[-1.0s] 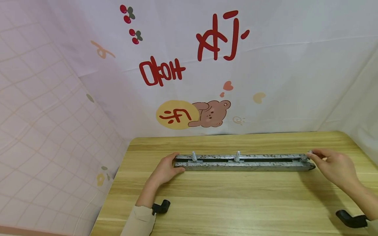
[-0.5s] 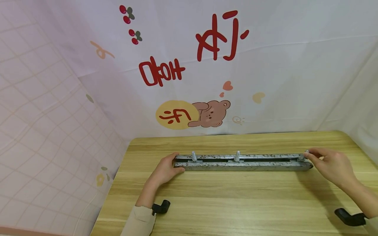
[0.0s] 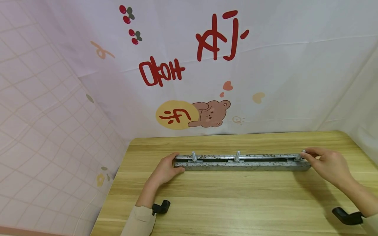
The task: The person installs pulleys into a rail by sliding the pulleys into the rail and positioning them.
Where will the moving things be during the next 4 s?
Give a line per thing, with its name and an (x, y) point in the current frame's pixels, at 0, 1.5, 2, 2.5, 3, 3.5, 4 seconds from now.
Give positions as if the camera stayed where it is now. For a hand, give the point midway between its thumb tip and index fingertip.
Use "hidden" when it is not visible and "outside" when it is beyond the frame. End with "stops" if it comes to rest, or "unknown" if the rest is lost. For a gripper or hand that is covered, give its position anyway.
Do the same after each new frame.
small metal pulley with bolt: (300, 156) (291, 156) (286, 156) (283, 156) stops
right hand: (305, 154) (295, 154) (290, 155) (287, 155) (286, 155) (285, 155) (295, 149)

